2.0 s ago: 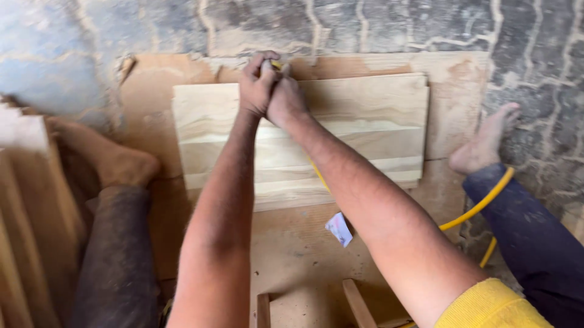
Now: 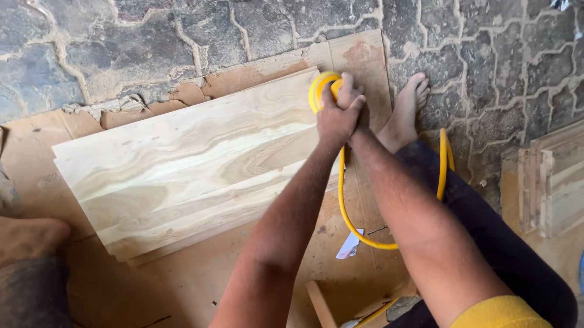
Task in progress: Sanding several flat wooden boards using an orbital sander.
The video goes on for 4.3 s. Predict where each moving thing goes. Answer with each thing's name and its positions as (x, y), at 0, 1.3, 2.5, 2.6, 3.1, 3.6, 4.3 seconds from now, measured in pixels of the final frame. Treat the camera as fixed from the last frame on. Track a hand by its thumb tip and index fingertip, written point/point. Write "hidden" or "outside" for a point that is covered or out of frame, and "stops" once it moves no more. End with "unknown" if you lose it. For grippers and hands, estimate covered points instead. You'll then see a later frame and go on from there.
yellow orbital sander with hose: (330, 93) (90, 196) (273, 129) (291, 131) (323, 136) (221, 167) (96, 243)
left hand: (362, 99)/(323, 82) (87, 199)/(79, 190) (297, 135)/(270, 124) (316, 134)/(287, 123) (350, 138)/(331, 114) (221, 175)/(217, 157) (84, 256)/(77, 239)
right hand: (349, 117)/(330, 89) (61, 195)/(98, 192) (280, 124)/(286, 121) (296, 130)/(300, 117) (326, 139)/(330, 126) (209, 185)/(215, 167) (95, 256)/(100, 243)

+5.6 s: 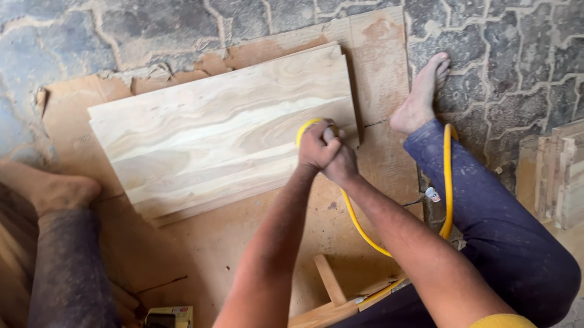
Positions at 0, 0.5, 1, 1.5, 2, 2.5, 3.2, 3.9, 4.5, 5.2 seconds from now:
yellow orbital sander with hose: (317, 136) (353, 141) (280, 153) (210, 175) (151, 197) (138, 158) (268, 105) (329, 56) (211, 74) (120, 152)
left hand: (336, 139)/(333, 125) (376, 147)/(373, 131) (297, 160)/(293, 145) (212, 185)/(207, 169) (146, 206)/(139, 191) (130, 163)/(125, 151) (273, 107)/(270, 95) (354, 75)/(331, 55) (228, 70)/(208, 52) (121, 155)/(109, 141)
right hand: (315, 150)/(323, 132) (348, 156)/(360, 138) (282, 169)/(288, 149) (211, 195)/(206, 171) (155, 211)/(144, 196) (136, 170)/(147, 157) (263, 125)/(269, 103) (342, 37)/(343, 52) (216, 64)/(230, 71) (102, 154)/(124, 150)

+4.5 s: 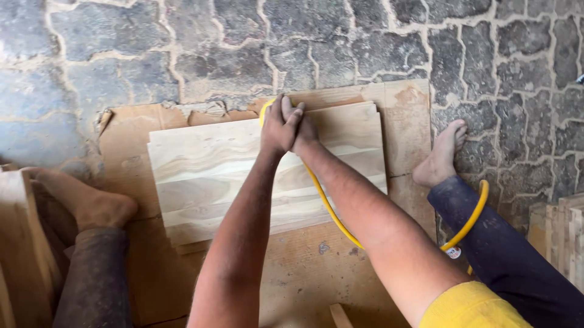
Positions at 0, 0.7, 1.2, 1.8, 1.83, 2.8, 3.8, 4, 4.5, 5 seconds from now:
yellow orbital sander with hose: (276, 112) (189, 173) (287, 193) (315, 222) (309, 226) (329, 224) (346, 188) (343, 165) (380, 105) (341, 109)
flat pale wooden board: (269, 171) (269, 171) (269, 171) (280, 170) (280, 171) (282, 186) (285, 172) stops
left hand: (299, 111)/(279, 93) (193, 176)/(180, 161) (304, 201)/(286, 181) (296, 132)/(283, 113) (297, 132)/(284, 114) (301, 175)/(294, 159) (362, 202)/(334, 183) (369, 167)/(340, 151) (414, 105)/(381, 95) (350, 112)/(349, 95)
right hand: (282, 104)/(288, 110) (177, 173)/(190, 171) (289, 189)/(292, 207) (319, 239)/(319, 217) (315, 241)/(313, 220) (330, 244)/(338, 225) (342, 197)/(350, 181) (343, 164)/(346, 158) (379, 104)/(376, 107) (328, 125)/(335, 118)

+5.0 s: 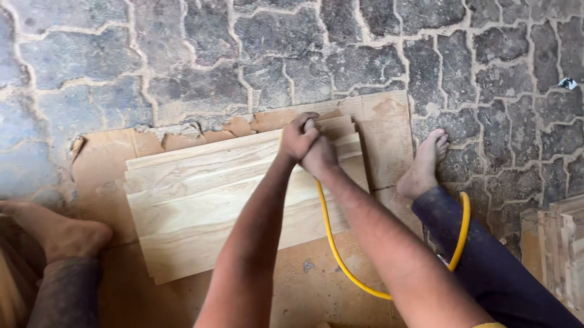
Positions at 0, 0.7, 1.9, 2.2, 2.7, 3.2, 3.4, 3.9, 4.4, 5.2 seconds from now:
yellow orbital sander with hose: (308, 128) (219, 134) (162, 169) (218, 153) (308, 142) (372, 152) (358, 151) (258, 159) (160, 198) (216, 200)
left hand: (317, 130)/(316, 113) (219, 138)/(219, 126) (151, 167)/(156, 160) (215, 155)/(214, 143) (310, 142)/(307, 134) (398, 158)/(393, 138) (382, 157)/(381, 142) (257, 161)/(259, 151) (147, 205)/(148, 191) (211, 205)/(211, 193)
right hand: (296, 144)/(305, 136) (207, 156)/(214, 147) (155, 188)/(158, 179) (210, 172)/(211, 153) (296, 146)/(301, 146) (368, 150)/(379, 145) (357, 156)/(359, 154) (245, 171)/(254, 163) (145, 214)/(152, 200) (203, 218)/(207, 204)

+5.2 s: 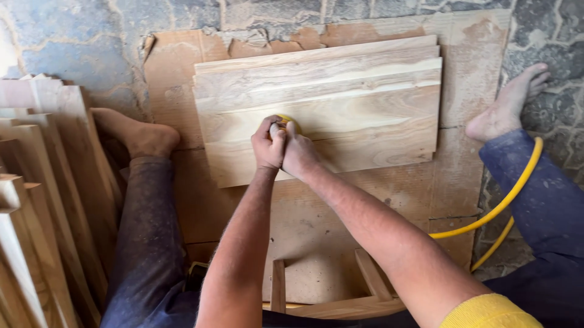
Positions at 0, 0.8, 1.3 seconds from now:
yellow orbital sander with hose: (285, 127) (421, 135) (387, 137)
left hand: (280, 130)/(280, 119) (452, 141)/(445, 129) (415, 142)/(409, 131)
right hand: (271, 142)/(275, 130) (417, 145)/(430, 132) (387, 144)/(394, 137)

